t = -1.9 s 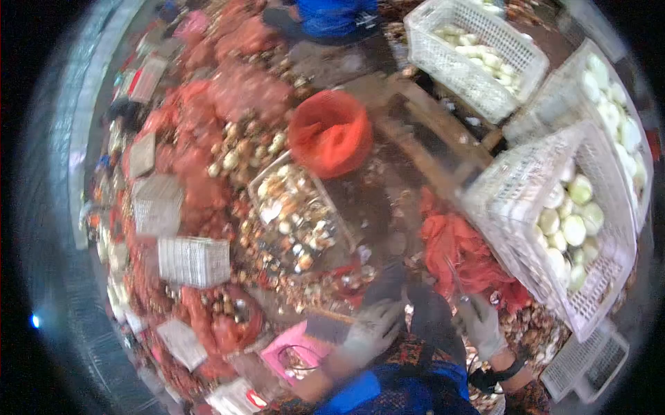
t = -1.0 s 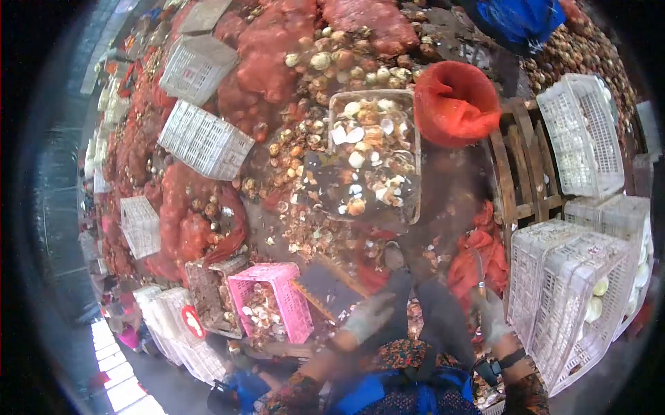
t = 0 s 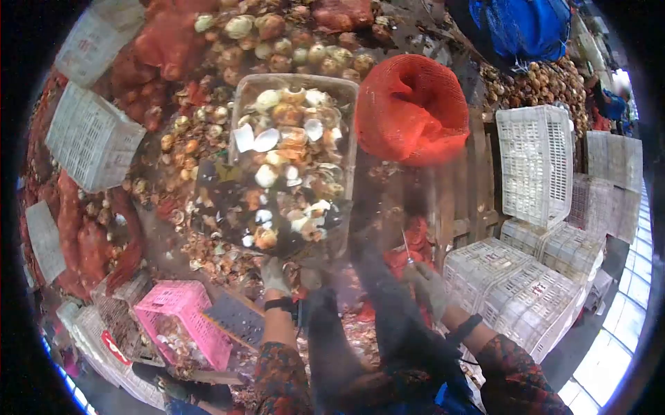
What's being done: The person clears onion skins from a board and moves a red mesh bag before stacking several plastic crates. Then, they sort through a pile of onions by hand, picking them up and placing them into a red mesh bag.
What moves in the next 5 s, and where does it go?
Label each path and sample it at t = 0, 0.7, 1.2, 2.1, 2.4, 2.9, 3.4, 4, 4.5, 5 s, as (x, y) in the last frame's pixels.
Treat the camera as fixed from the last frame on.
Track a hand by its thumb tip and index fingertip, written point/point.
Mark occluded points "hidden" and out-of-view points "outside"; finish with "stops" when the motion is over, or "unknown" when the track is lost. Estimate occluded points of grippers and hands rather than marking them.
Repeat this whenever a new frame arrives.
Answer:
small curved knife: (406, 249) (452, 200) stops
dark cutting board: (265, 213) (269, 219) (278, 212) (297, 268) (318, 247) (332, 227) (431, 90) (434, 112) (436, 119) (436, 119)
empty red mesh bag: (290, 291) (290, 291) (290, 291) (290, 291) (290, 291) (290, 291) (290, 291) (290, 291) (281, 281) (306, 297)
left hand: (271, 257)/(274, 255) (280, 249)/(284, 248) (288, 239)/(291, 237) (319, 293)/(322, 286) (342, 288)/(347, 283) (358, 272)/(359, 263) (375, 256)/(368, 246) (297, 261)/(283, 258) (307, 270)/(308, 269) (273, 326)/(273, 325)
right hand: (408, 270)/(406, 268) (446, 211)/(453, 206) (429, 224)/(432, 219) (386, 252)/(375, 256) (406, 244)/(395, 247) (430, 228)/(415, 225) (466, 180)/(468, 163) (458, 190)/(449, 181) (349, 269)/(346, 262) (325, 294)/(316, 285)

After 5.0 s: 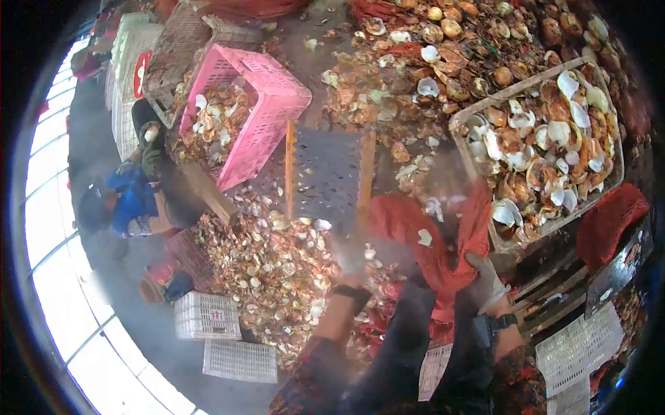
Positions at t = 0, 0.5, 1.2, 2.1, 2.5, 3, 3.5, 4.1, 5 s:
empty red mesh bag: (436, 247) (435, 242) (403, 290) (410, 362) (376, 365) (387, 380) (361, 380) (306, 403) (280, 397)
small folding stool with gray seat: (329, 176) (316, 175) (309, 173) stops
beige crate of onion skins: (540, 150) (540, 150) (540, 150) (542, 153) (540, 159) (544, 165) (536, 176) (481, 224) (417, 283)
left hand: (354, 225)/(350, 221) (297, 194)/(310, 191) (386, 244)/(377, 225) (430, 405)/(431, 379) (404, 397)/(404, 384) (411, 403)/(413, 393) (384, 413)/(381, 399) outside/(340, 411) outside/(309, 413)
right hand: (463, 269)/(462, 250) (469, 278)/(468, 263) (487, 277)/(466, 275) (518, 287)/(501, 284) (497, 288)/(483, 285) (499, 273)/(485, 272) (482, 301)/(473, 294) (409, 345)/(411, 328) (363, 363)/(373, 346)

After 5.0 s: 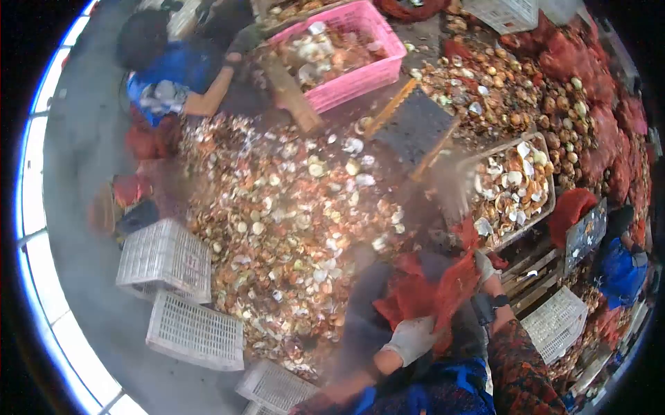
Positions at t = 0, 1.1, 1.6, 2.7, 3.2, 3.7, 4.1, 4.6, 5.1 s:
empty red mesh bag: (431, 290) (357, 288) (349, 270) (332, 277) (351, 248) (364, 225) (324, 246) (295, 242) (295, 242)
beige crate of onion skins: (501, 194) (358, 229) (336, 234) (302, 312) (272, 331) (272, 331) (272, 331) hidden hidden
left hand: (445, 328)/(430, 327) (299, 349)/(307, 339) (291, 314)/(297, 309) (306, 342)/(308, 326) (260, 380)/(262, 374) (257, 377)/(262, 372) (285, 381)/(293, 376) (290, 385)/(298, 378) (302, 390)/(312, 383)
right hand: (472, 256)/(467, 248) (342, 247)/(343, 255) (334, 241)/(339, 252) (288, 296)/(293, 296) (322, 305)/(338, 279) (367, 284)/(370, 259) (284, 288)/(284, 267) (222, 323)/(221, 312) (191, 368)/(184, 375)

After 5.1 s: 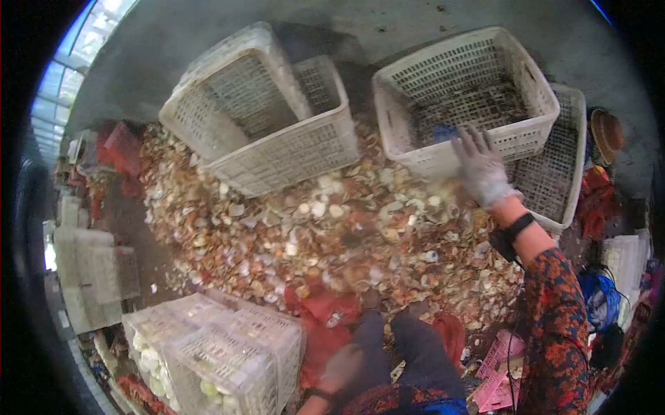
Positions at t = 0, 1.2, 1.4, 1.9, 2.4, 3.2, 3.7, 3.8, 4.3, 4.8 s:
white plastic crate with blue scrap inside: (464, 102) (487, 137) (494, 138) (494, 130) (492, 143) (520, 157) (550, 176) (551, 178) (541, 182) (534, 200)
white plastic crate: (549, 166) (549, 166) (549, 166) (549, 166) (549, 166) (554, 147) (561, 153) (562, 155) (568, 161) (564, 161)
left hand: (364, 354)/(359, 349) (462, 188)/(449, 171) (485, 193)/(469, 176) (526, 164)/(496, 128) (528, 213)/(512, 179) (547, 236)/(556, 200) (546, 245)/(561, 216) (545, 246)/(560, 216) (518, 211)/(506, 198) (496, 241)/(491, 231)
right hand: (460, 170)/(457, 136) (524, 208)/(527, 195) (532, 211)/(536, 197) (530, 190)/(536, 182) (535, 213)/(536, 206) (551, 221)/(554, 213) (576, 243)/(577, 232) (575, 242)/(575, 232) (568, 246)/(574, 233) (565, 252)/(572, 237)

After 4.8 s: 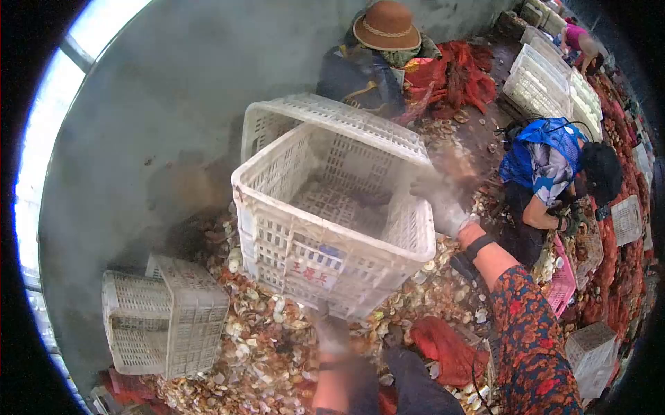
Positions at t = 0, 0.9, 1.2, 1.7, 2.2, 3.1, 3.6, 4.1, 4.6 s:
white plastic crate with blue scrap inside: (332, 218) (309, 237) (290, 258) (313, 193) (285, 184) (257, 245) stops
white plastic crate: (338, 135) (321, 157) (320, 167) (292, 199) (275, 219) (191, 336) stops
white plastic crate: (193, 314) (193, 314) (193, 314) (193, 314) (193, 314) (193, 314) (199, 327) (215, 349) (207, 313)
white plastic crate: (136, 322) (136, 322) (136, 322) (136, 322) (136, 322) (136, 322) (153, 327) (157, 360) (192, 389)
left hand: (319, 300)/(323, 285) (290, 304)/(299, 288) (256, 340)/(272, 318) (311, 265)/(304, 267) (309, 233)/(289, 237) outside outside outside (246, 411)/(239, 409)
right hand: (425, 209)/(414, 191) (396, 216)/(396, 212) (398, 222)/(401, 218) (401, 252)/(400, 242) (412, 215)/(402, 213) (212, 339)/(197, 323) (175, 317)/(167, 310) (211, 357)/(200, 352) (238, 370)/(216, 361)

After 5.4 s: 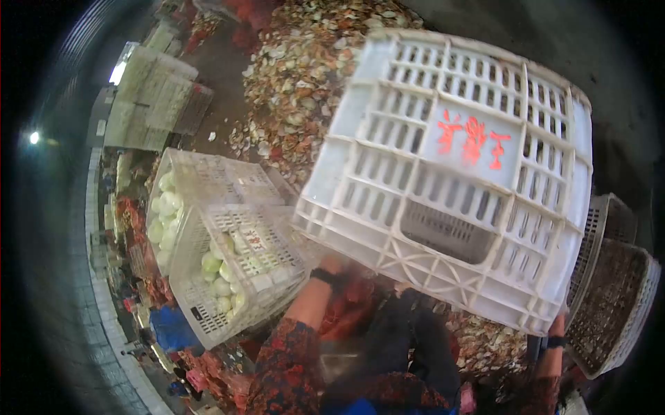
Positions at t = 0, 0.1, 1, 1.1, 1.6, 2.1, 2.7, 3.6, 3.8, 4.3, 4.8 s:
empty red mesh bag: hidden hidden hidden hidden hidden hidden hidden (434, 373) (433, 372) (437, 370) (445, 354)
white plastic crate: hidden hidden (208, 216) (155, 219) (122, 245) (119, 229) (124, 224) hidden hidden hidden hidden
white plastic crate: (449, 178) (451, 195) (107, 139) (83, 171) (79, 246) (82, 239) (76, 221) hidden hidden hidden hidden
left hand: (353, 241)/(348, 229) (353, 256)/(348, 243) (118, 239)/(119, 231) (98, 252)/(98, 245) (109, 281)/(108, 278) (113, 280)/(117, 277) (227, 282)/(214, 261) (277, 292)/(277, 268) (306, 309)/(311, 285) (426, 378)/(425, 370) (435, 370)/(440, 362)
right hand: (554, 281)/(552, 271) (556, 301)/(554, 291) (236, 26)/(268, 32) (130, 104)/(148, 84) (114, 170)/(116, 170) (120, 153)/(124, 152) (401, 335)/(406, 328) (402, 383)/(405, 385) (422, 378)/(425, 380) (400, 381)/(412, 376) (339, 379)/(341, 376)

